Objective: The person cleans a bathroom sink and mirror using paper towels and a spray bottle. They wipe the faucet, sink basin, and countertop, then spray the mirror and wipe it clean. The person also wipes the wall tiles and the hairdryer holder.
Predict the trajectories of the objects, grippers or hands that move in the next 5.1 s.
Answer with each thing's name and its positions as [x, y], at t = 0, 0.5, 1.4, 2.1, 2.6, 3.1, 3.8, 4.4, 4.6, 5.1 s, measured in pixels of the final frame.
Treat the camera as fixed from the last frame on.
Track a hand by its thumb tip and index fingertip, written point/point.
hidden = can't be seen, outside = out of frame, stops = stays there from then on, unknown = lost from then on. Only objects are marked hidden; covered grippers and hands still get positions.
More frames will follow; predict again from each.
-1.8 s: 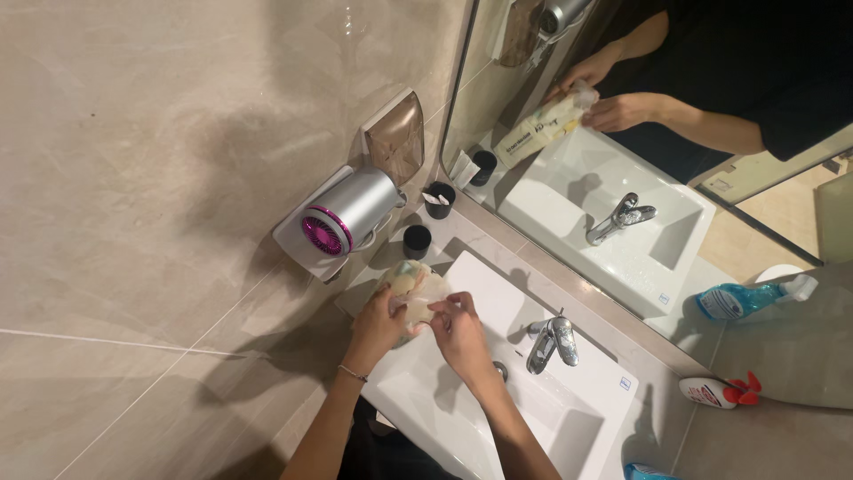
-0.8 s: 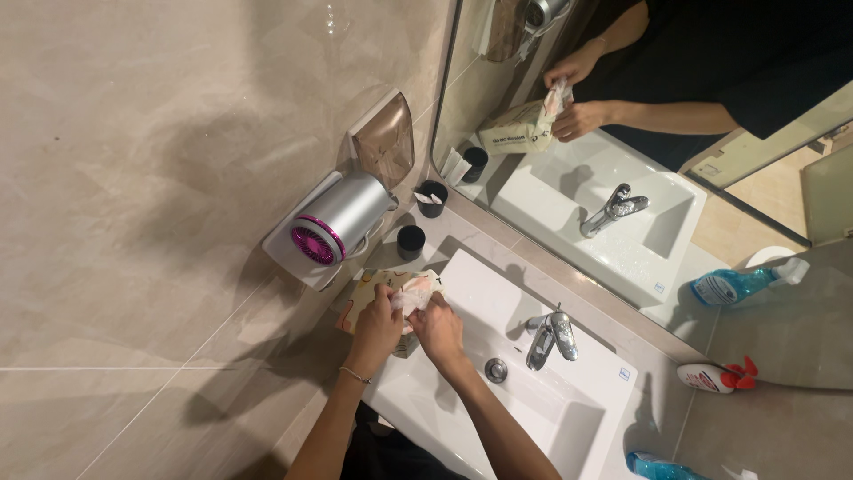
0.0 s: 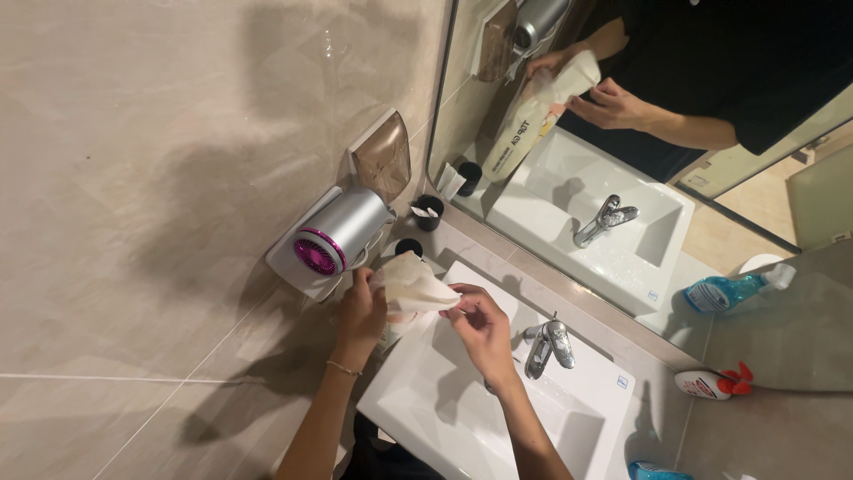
white paper towel: [421, 287] [462, 290] [464, 338] [457, 358] [470, 399] [547, 444] [589, 391] [581, 376] [583, 376] [604, 363]
left hand: [381, 287]/[374, 274] [383, 311]/[388, 299] [435, 335]/[441, 329] [445, 350]/[458, 348] [464, 375]/[469, 367] [539, 460]/[551, 437] [507, 396]/[508, 386] [472, 357]/[473, 353] [474, 356]/[475, 352] [469, 347]/[470, 345]
right hand: [452, 311]/[454, 304] [504, 292]/[494, 288] [493, 344]/[493, 337] [460, 382]/[466, 373] [476, 423]/[466, 414] [566, 450]/[533, 438] [578, 395]/[588, 388] [581, 382]/[585, 381] [582, 380]/[585, 381] [604, 368]/[602, 370]

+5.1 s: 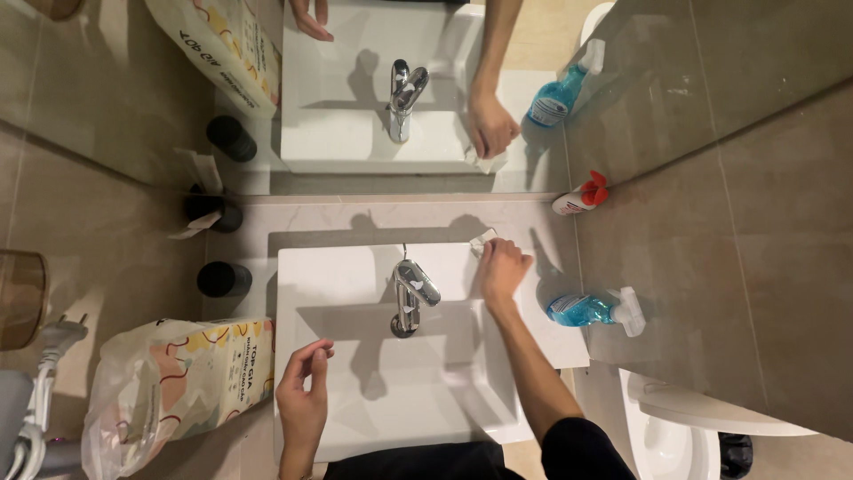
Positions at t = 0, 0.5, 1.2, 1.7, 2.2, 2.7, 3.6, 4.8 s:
white paper towel: [484, 241] [486, 234] [446, 280] [434, 264] [423, 250] [439, 297] [419, 299] [400, 287]
chrome faucet lever: [418, 283] [418, 283] [418, 283] [418, 283] [418, 283] [418, 283] [413, 289] [388, 307]
left hand: [322, 354]/[327, 345] [318, 353]/[321, 343] [321, 351]/[324, 340] [326, 351]/[330, 342] [311, 361]/[316, 352] [296, 372]/[301, 361] [297, 368]/[302, 356] [290, 378]/[295, 367]
right hand: [485, 247]/[485, 249] [486, 239]/[488, 241] [447, 286]/[448, 286] [428, 286]/[424, 273] [424, 262]/[424, 260] [438, 294]/[438, 291] [426, 303]/[425, 296] [403, 291]/[405, 284]

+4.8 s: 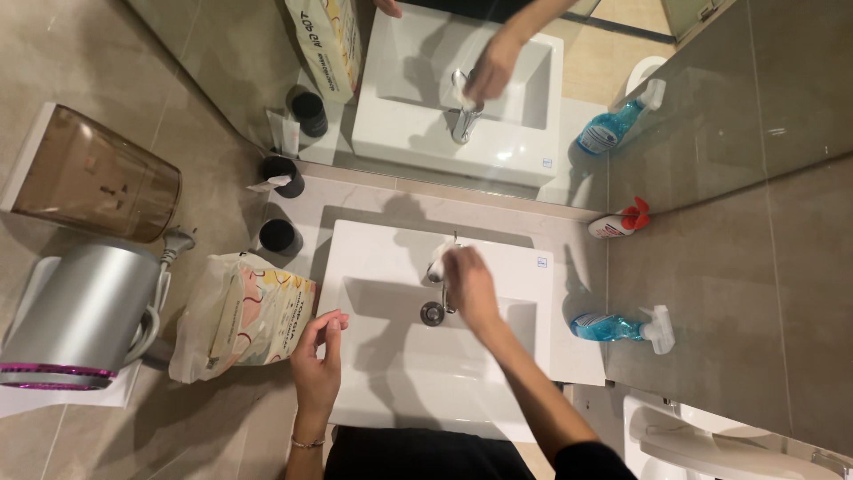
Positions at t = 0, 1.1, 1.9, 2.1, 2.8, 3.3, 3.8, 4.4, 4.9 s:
white paper towel: [443, 261] [453, 251] [424, 327] [423, 327] [426, 341] [423, 355] [453, 262] [457, 253] [462, 266]
chrome faucet lever: [439, 268] [446, 283] stops
left hand: [335, 324]/[339, 316] [338, 333]/[343, 324] [411, 344]/[409, 327] [409, 336]/[409, 325] [391, 331]/[418, 326] [407, 350]/[411, 335] [391, 335]/[393, 323] [377, 331]/[382, 324] [380, 315]/[382, 304]
right hand: [446, 265]/[448, 260] [455, 255]/[458, 252] [431, 323]/[417, 317] [452, 321]/[419, 314] [441, 339]/[433, 330] [443, 363]/[431, 355] [457, 267]/[455, 255] [456, 266]/[451, 252] [470, 277]/[468, 268]

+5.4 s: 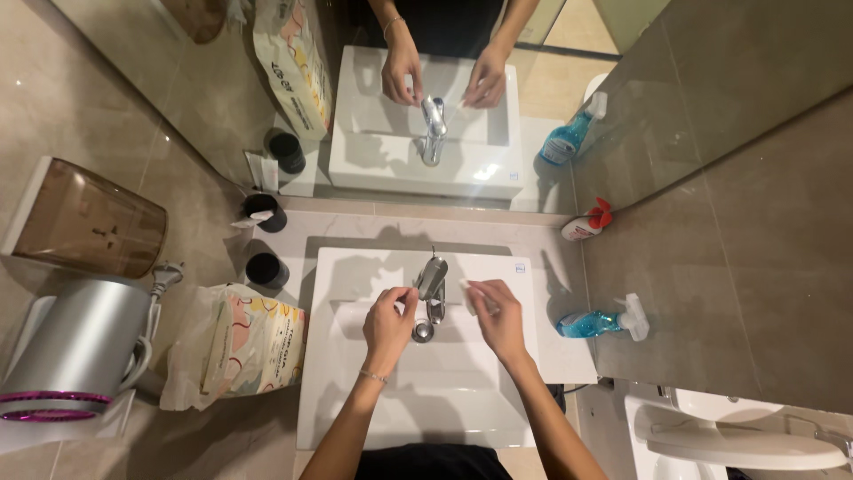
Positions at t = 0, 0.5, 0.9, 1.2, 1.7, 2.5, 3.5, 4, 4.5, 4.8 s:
white paper towel: [467, 288] [476, 323] [442, 301] [437, 298] [443, 303] [434, 299] [439, 306] [444, 287] [430, 312] [431, 281]
chrome faucet lever: [432, 277] [449, 272] stops
left hand: [416, 294]/[411, 297] [468, 293]/[461, 297] [396, 310]/[391, 308] [401, 325]/[398, 324] [437, 304]/[426, 307] [430, 304]/[421, 309] [437, 303]/[426, 308] [441, 286]/[431, 294] [425, 315]/[414, 319] [429, 283]/[420, 289]
right hand: [474, 294]/[470, 284] [479, 326]/[480, 317] [444, 321]/[442, 305] [437, 327]/[435, 304] [445, 317]/[453, 319] [442, 305]/[444, 301] [447, 305]/[450, 303] [452, 288]/[454, 294] [441, 320]/[447, 314] [441, 284]/[445, 286]

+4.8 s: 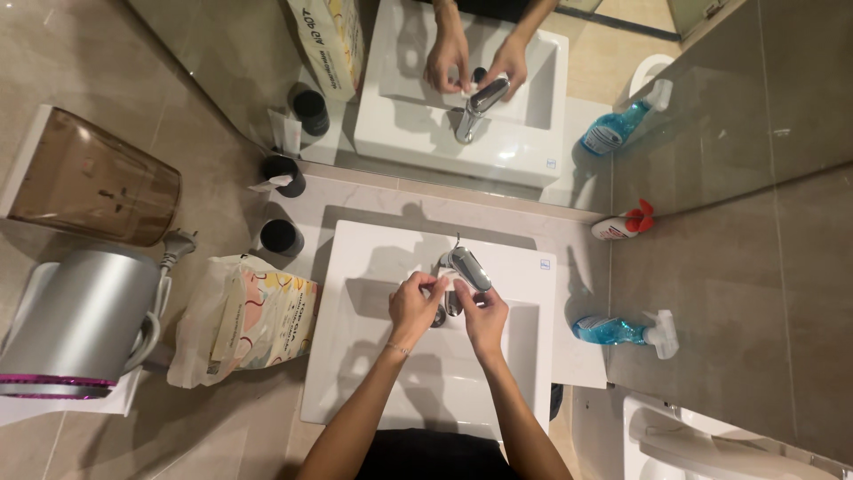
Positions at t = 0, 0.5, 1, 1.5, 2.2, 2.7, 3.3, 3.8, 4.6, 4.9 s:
white paper towel: [448, 279] [453, 291] [447, 312] [464, 317] [380, 264] [390, 271] [381, 270] [389, 259] [353, 243] [407, 240]
left hand: [446, 280]/[435, 285] [451, 294]/[438, 299] [444, 315]/[431, 320] [402, 329]/[396, 325] [354, 341]/[351, 337] [353, 329]/[352, 326] [363, 321]/[362, 318] [351, 316]/[351, 314] [341, 311]/[343, 311] [330, 308]/[333, 307]
right hand: [459, 284]/[461, 285] [463, 299]/[466, 301] [455, 325]/[465, 326] [466, 313]/[477, 301] [382, 275]/[388, 279] [390, 276]/[397, 279] [384, 281]/[388, 279] [395, 272]/[398, 267] [356, 250]/[359, 248] [404, 248]/[404, 252]

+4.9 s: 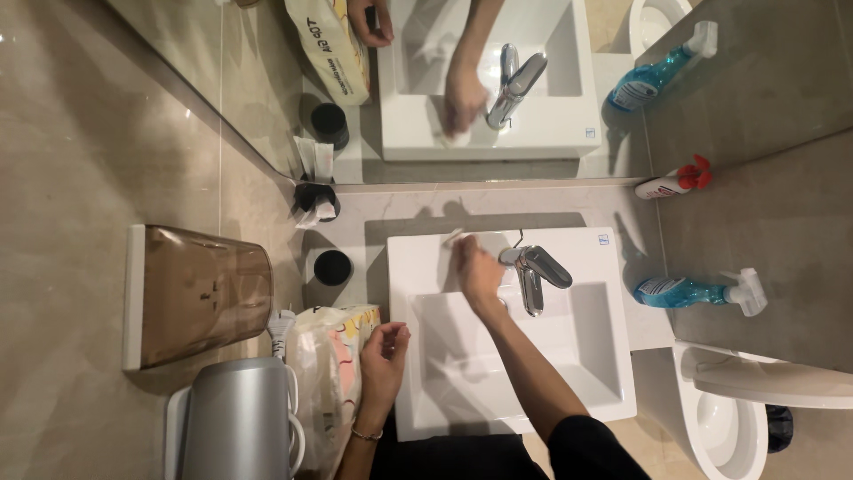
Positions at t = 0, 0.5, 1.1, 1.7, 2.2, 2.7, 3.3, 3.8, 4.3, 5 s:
white paper towel: [456, 240] [401, 240] [442, 266] [402, 267] [463, 287] [484, 326] [483, 324] [458, 273] [496, 237] [500, 243]
left hand: [405, 331]/[404, 327] [389, 323]/[387, 319] [385, 318]/[383, 314] [393, 320]/[389, 316] [438, 321]/[431, 313] [478, 315]/[477, 305] [485, 332]/[481, 321] [455, 277]/[456, 266] [495, 240]/[497, 235] [495, 244]/[498, 238]
right hand: [454, 249]/[455, 252] [408, 243]/[412, 244] [449, 271]/[450, 275] [422, 276]/[421, 271] [471, 293]/[471, 289] [493, 321]/[508, 349] [488, 330]/[478, 318] [501, 348]/[493, 332] [564, 330]/[556, 325] [563, 301]/[554, 296]

